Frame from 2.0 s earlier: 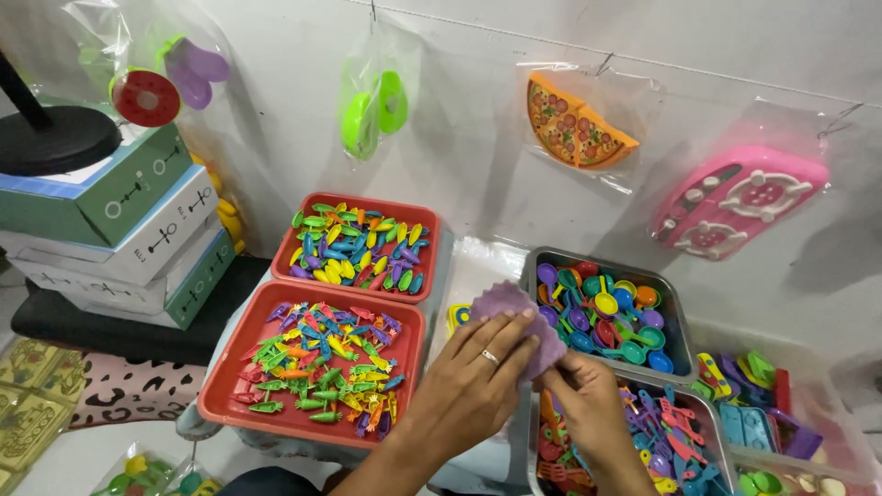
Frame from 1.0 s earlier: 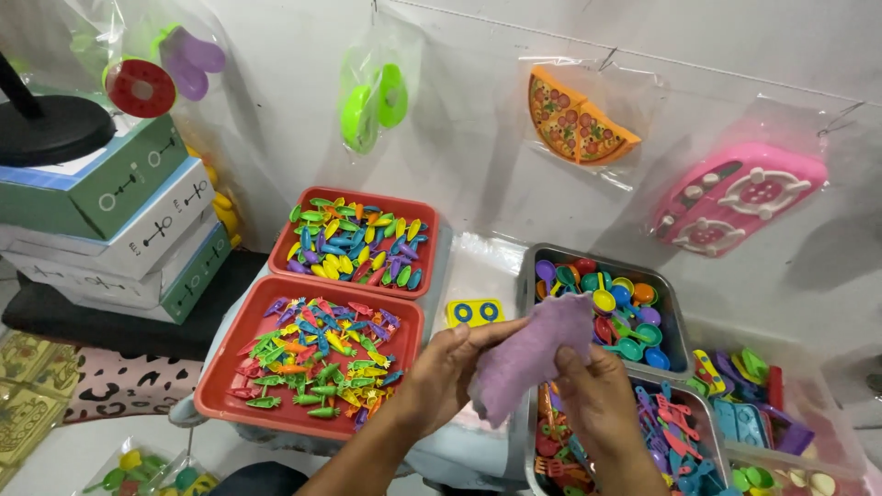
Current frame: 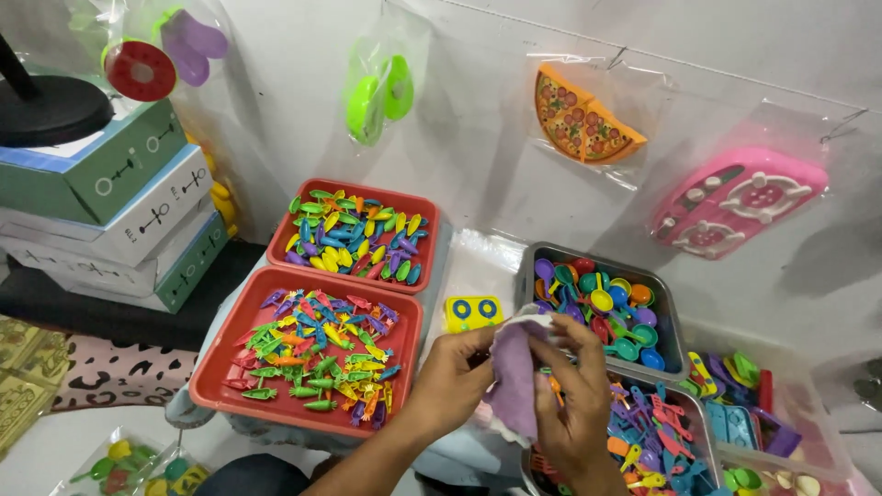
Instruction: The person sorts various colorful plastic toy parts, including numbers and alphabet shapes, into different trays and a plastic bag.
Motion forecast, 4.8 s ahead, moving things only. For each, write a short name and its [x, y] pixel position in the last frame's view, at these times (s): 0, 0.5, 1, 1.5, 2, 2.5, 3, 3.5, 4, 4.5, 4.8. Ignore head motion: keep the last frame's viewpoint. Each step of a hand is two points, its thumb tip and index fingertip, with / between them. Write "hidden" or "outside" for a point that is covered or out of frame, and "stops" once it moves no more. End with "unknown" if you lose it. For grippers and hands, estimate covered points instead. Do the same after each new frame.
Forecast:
purple and grey cloth: [515, 372] [521, 349] [522, 351] [503, 344] [541, 358] [528, 355] [573, 335] [542, 372] [539, 355] [543, 361] [546, 345]
small purple toy pan: [529, 314] [523, 320] [516, 322] [518, 325] [519, 328] [522, 329] [526, 349] [516, 361] [514, 345] [520, 350] [531, 352]
left hand: [515, 356]/[527, 322] [521, 353]/[532, 320] [515, 353]/[530, 318] [490, 360]/[516, 340] [515, 355]/[521, 315] [516, 356]/[532, 328] [505, 355]/[522, 337] [517, 378]/[512, 341] [514, 369]/[504, 342] [527, 384]/[511, 342] [527, 376]/[508, 336]
right hand: [536, 372]/[530, 333] [519, 367]/[524, 342] [532, 368]/[531, 338] [508, 370]/[506, 337] [538, 371]/[541, 362] [530, 370]/[534, 332] [573, 356]/[571, 334] [544, 394]/[531, 353] [532, 364]/[534, 340] [543, 375]/[531, 351] [539, 356]/[534, 348]

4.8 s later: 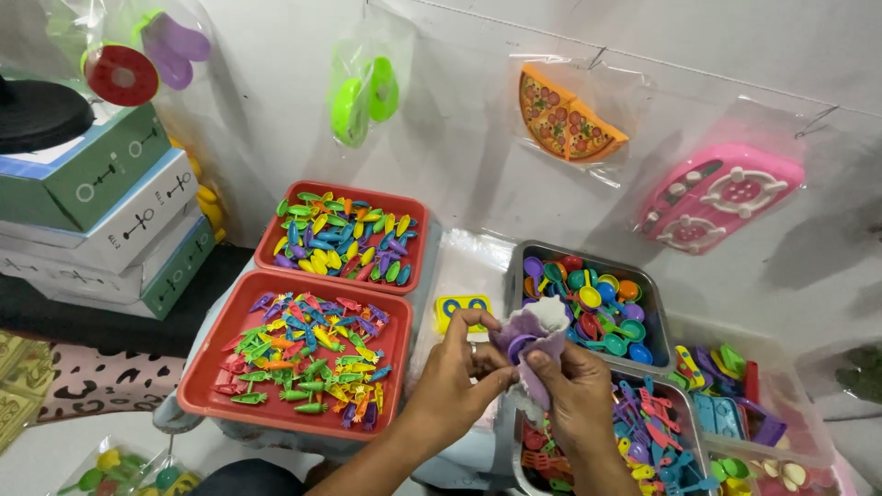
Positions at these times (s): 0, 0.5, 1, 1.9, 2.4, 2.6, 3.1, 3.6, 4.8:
purple and grey cloth: [536, 342] [529, 349] [526, 341] [559, 336] [576, 343] [538, 345] [457, 316] [441, 310] [461, 332]
small purple toy pan: [521, 349] [530, 356] [527, 339] [438, 321] [424, 317] stops
left hand: [518, 372]/[498, 333] [526, 381]/[510, 314] [516, 356]/[497, 300] [433, 306]/[439, 303] [451, 303]/[451, 299] [529, 334]/[534, 310] [455, 307]/[460, 311] [443, 301]/[450, 298] [461, 310]/[480, 323]
right hand: [529, 352]/[525, 345] [545, 372]/[527, 360] [518, 364]/[516, 333] [567, 319]/[559, 329] [582, 315]/[583, 333] [539, 328]/[541, 338] [591, 331]/[593, 331] [587, 384]/[597, 379] [525, 329]/[524, 306]

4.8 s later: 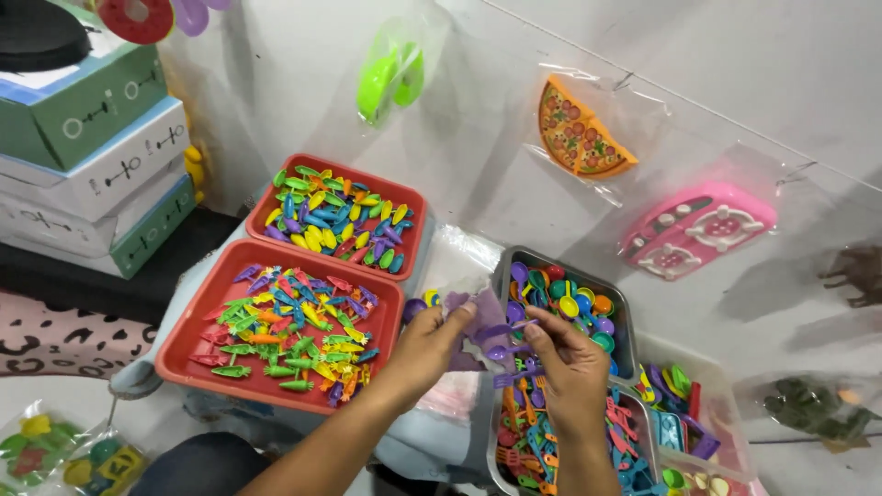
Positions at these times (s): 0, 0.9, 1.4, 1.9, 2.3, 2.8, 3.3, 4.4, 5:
purple and grey cloth: [473, 328] [476, 333] [486, 356] [492, 374] [493, 377] [484, 358] [482, 339] [476, 354] [470, 345]
purple toy utensil set: [502, 349] [526, 348] [507, 366] [515, 400] [518, 400] [512, 382] [531, 334] [503, 337] [498, 343]
left hand: [477, 307]/[491, 322] [458, 328]/[454, 345] [464, 356]/[462, 365] [504, 371]/[500, 375] [504, 360]/[486, 377] [495, 343]/[494, 358] [484, 325]/[494, 340] [496, 333]/[494, 345] [487, 330]/[490, 331]
right hand: [532, 332]/[532, 310] [548, 333]/[544, 321] [525, 344]/[522, 328] [512, 351]/[505, 332] [518, 351]/[515, 336] [508, 357]/[495, 337] [561, 334]/[561, 318] [512, 347]/[512, 331] [508, 349]/[510, 335]

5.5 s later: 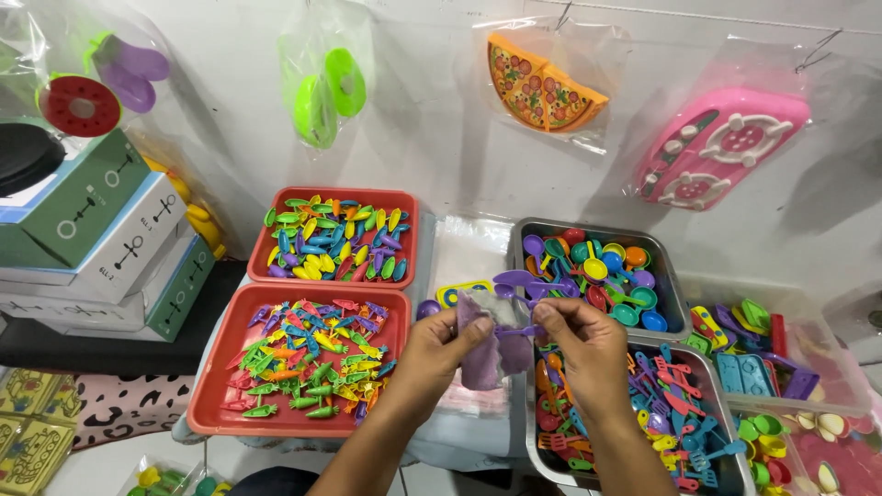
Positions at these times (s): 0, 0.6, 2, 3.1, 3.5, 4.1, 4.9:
purple toy utensil set: [524, 300] [508, 291] [524, 324] [547, 330] [534, 342] [525, 316] [525, 333]
left hand: [489, 323]/[499, 319] [486, 320]/[493, 316] [494, 332]/[499, 329] [516, 356]/[518, 346] [503, 341]/[504, 346] [500, 336]/[499, 323] [508, 343]/[507, 338]
right hand: [539, 312]/[533, 305] [526, 323]/[523, 311] [526, 340]/[520, 322] [522, 326]/[521, 288] [546, 315]/[542, 306] [529, 322]/[525, 313] [526, 328]/[524, 321]

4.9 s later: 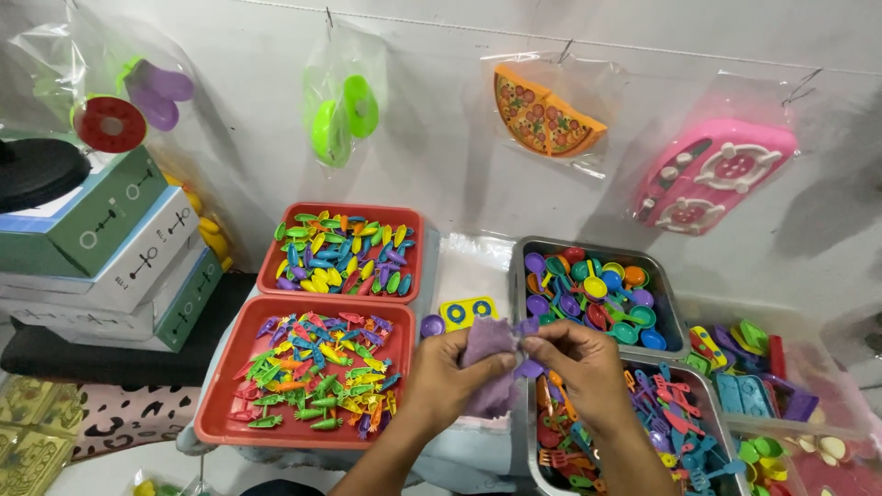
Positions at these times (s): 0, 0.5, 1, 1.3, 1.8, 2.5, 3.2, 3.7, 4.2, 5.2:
purple and grey cloth: [491, 365] [476, 355] [472, 362] [423, 319] [477, 339] [498, 377] [500, 371] [496, 371] [515, 370] [579, 309]
purple toy utensil set: [528, 350] [515, 328] [520, 330] [498, 365] hidden hidden hidden hidden hidden [483, 345]
left hand: [512, 359]/[511, 355] [495, 343]/[498, 341] [481, 333]/[489, 341] [406, 288]/[418, 289] [470, 315]/[478, 281] [510, 379]/[515, 347] [504, 355]/[501, 346] [490, 333]/[500, 340] [501, 352]/[500, 333] [343, 279]/[341, 268]
right hand: [529, 345]/[527, 338] [528, 340]/[529, 321] [537, 334]/[541, 322] [520, 359]/[514, 355] [482, 364]/[497, 331] [532, 373]/[539, 351] [519, 362]/[526, 364] [517, 358]/[524, 357] [537, 344]/[542, 349] [594, 306]/[592, 288]

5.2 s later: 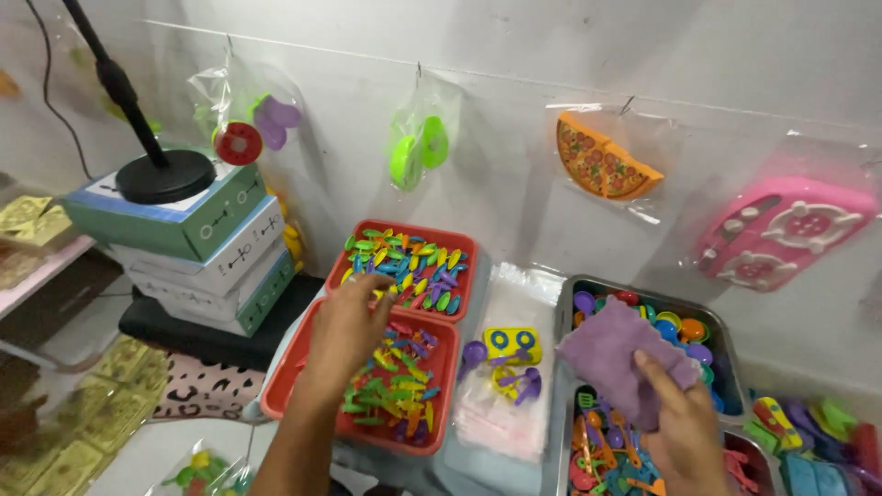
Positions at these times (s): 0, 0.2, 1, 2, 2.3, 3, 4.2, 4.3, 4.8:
purple and grey cloth: [623, 357] [615, 363] [619, 369] [557, 396] [564, 413] [547, 426] [590, 370] [590, 365] [552, 400]
red plastic toy piece: hidden hidden hidden [527, 378] [540, 383] hidden [543, 360] [529, 346] [543, 349]
left hand: [399, 295]/[398, 285] [383, 274]/[389, 267] [406, 280]/[409, 287] [542, 387]/[541, 379] [547, 393]/[544, 385] [520, 407]/[551, 388] [540, 386]/[541, 355] [532, 373]/[528, 344] [539, 381]/[540, 353]
right hand: [639, 356]/[639, 338] [634, 358]/[631, 342] [638, 360]/[637, 345] [581, 396]/[553, 374] [582, 411]/[555, 383] [555, 407]/[553, 403] [621, 368]/[601, 356] [626, 368]/[609, 369] [571, 385]/[565, 368]

